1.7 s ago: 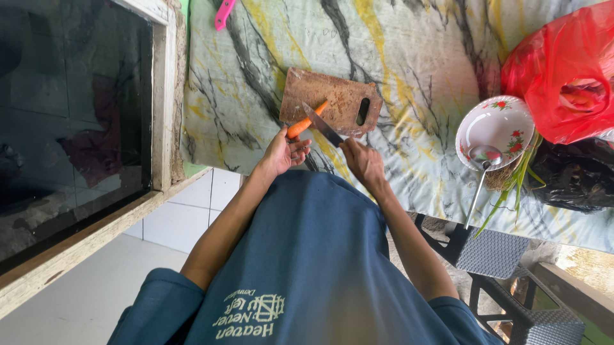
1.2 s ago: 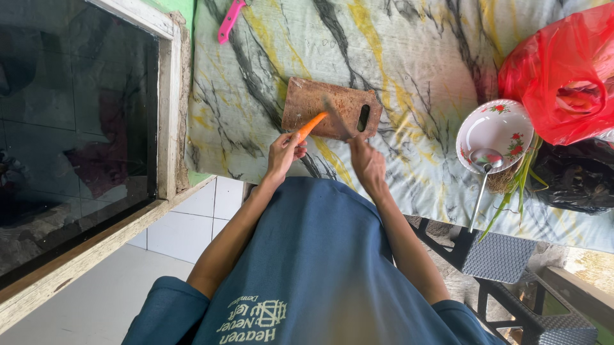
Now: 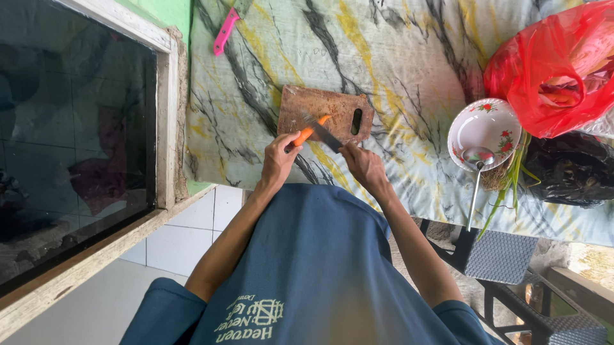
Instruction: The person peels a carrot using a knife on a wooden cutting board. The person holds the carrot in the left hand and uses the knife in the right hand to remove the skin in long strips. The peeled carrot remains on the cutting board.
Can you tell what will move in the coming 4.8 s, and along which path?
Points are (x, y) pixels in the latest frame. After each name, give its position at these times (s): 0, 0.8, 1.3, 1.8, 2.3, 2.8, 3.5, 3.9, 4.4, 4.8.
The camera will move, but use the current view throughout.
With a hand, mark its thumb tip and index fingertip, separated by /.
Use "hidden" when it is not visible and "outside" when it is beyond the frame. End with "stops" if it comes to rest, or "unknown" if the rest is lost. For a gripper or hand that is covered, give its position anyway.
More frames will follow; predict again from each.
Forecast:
dark-handled kitchen knife: (327, 137) (345, 126) (328, 136) (328, 140) (341, 132) (325, 147) (337, 140) (343, 139) (333, 136) (323, 138)
left hand: (302, 146)/(298, 131) (296, 148)/(300, 137) (299, 145)/(300, 134) (302, 141)/(298, 129) (301, 141)/(295, 132) (297, 142)/(295, 138) (290, 140)/(290, 141) (289, 142)/(290, 142) (291, 136)/(291, 137) (293, 137)/(292, 138)
right hand: (348, 148)/(351, 150) (352, 145)/(357, 150) (344, 155)/(349, 158) (347, 152)/(350, 157) (351, 149)/(355, 151) (342, 154)/(346, 157) (346, 155)/(348, 155) (348, 158)/(353, 162) (349, 154)/(353, 153) (340, 150)/(345, 151)

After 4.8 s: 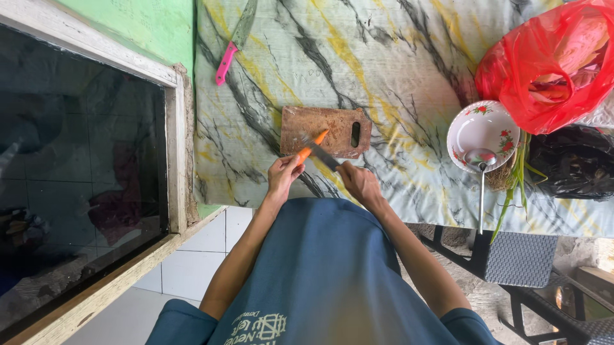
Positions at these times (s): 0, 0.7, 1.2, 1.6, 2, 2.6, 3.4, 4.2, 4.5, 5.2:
dark-handled kitchen knife: (324, 156) (322, 154) (333, 147) (334, 151) (341, 141) (331, 149) (339, 137) (328, 151) (325, 152) (334, 154)

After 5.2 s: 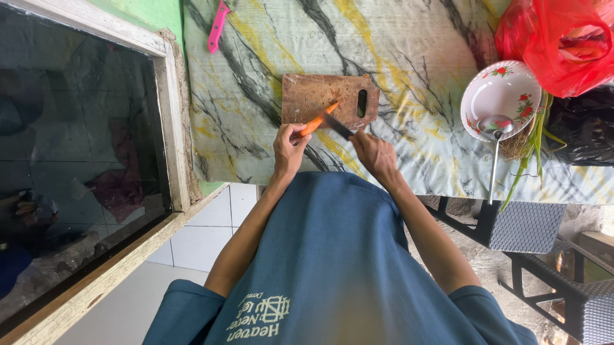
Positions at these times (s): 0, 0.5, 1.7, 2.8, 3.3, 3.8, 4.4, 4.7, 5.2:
dark-handled kitchen knife: (339, 127) (350, 116) (346, 120) (352, 110) (333, 129) (339, 127) (331, 130) (328, 129) (350, 109)

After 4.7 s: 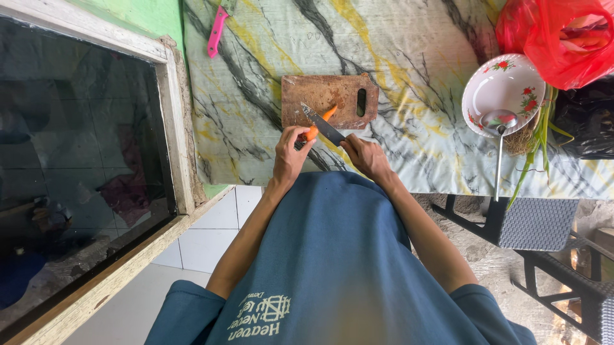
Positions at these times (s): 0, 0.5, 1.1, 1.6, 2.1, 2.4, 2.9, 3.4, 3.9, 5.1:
dark-handled kitchen knife: (327, 129) (349, 108) (345, 119) (336, 127) (345, 110) (342, 115) (348, 116) (360, 100) (349, 79) (369, 133)
left hand: (313, 140)/(305, 130) (308, 134)/(300, 130) (304, 132)/(298, 131) (305, 132)/(299, 131) (297, 129)/(296, 135) (297, 129)/(298, 138) (300, 131)/(308, 139) (293, 132)/(299, 138) (290, 139)/(295, 144) (291, 135)/(294, 138)
right hand: (347, 140)/(351, 143) (362, 131)/(367, 134) (357, 134)/(365, 137) (352, 135)/(359, 138) (354, 131)/(360, 134) (354, 133)/(361, 137) (359, 131)/(366, 134) (367, 121)/(369, 126) (353, 103)/(357, 103) (377, 159)/(383, 149)

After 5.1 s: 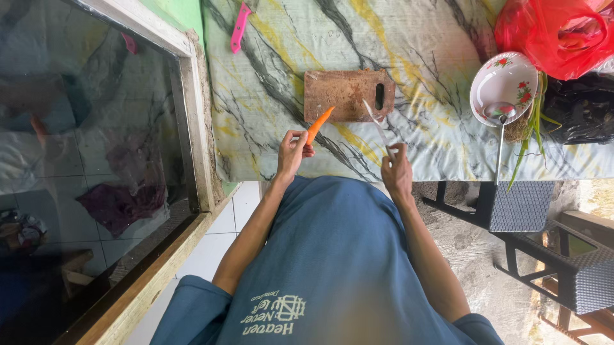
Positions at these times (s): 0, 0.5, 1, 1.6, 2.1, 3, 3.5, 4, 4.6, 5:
dark-handled kitchen knife: (379, 130) (378, 117) (381, 137) (330, 133) (347, 115) (348, 121) (349, 116) (345, 118) (369, 114) (384, 109)
left hand: (304, 132)/(306, 136) (307, 136)/(306, 136) (312, 136)/(310, 135) (302, 129)/(304, 135) (300, 129)/(308, 138) (308, 135)/(304, 130) (305, 133)/(301, 123) stops
right hand: (388, 156)/(393, 146) (383, 140)/(378, 144) (385, 160)/(382, 164) (346, 149)/(351, 146) (357, 138)/(361, 142) (363, 136)/(367, 139) (360, 142)/(364, 139) (355, 145)/(361, 143) (374, 139)/(381, 143) (386, 130)/(382, 144)

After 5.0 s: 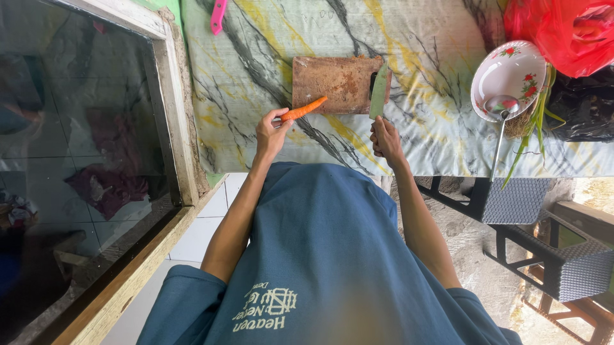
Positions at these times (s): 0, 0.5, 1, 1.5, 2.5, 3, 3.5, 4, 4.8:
dark-handled kitchen knife: (378, 95) (387, 109) (323, 117) (330, 117) (343, 106) (323, 118) (342, 109) (325, 117) (343, 104)
right hand: (379, 118)/(374, 132) (384, 133)/(377, 147) (340, 137)/(345, 138) (343, 137)/(345, 137) (350, 127)/(355, 133) (345, 132)/(348, 133) (351, 128)/(356, 132) (346, 130)/(351, 134) (351, 128)/(357, 135)

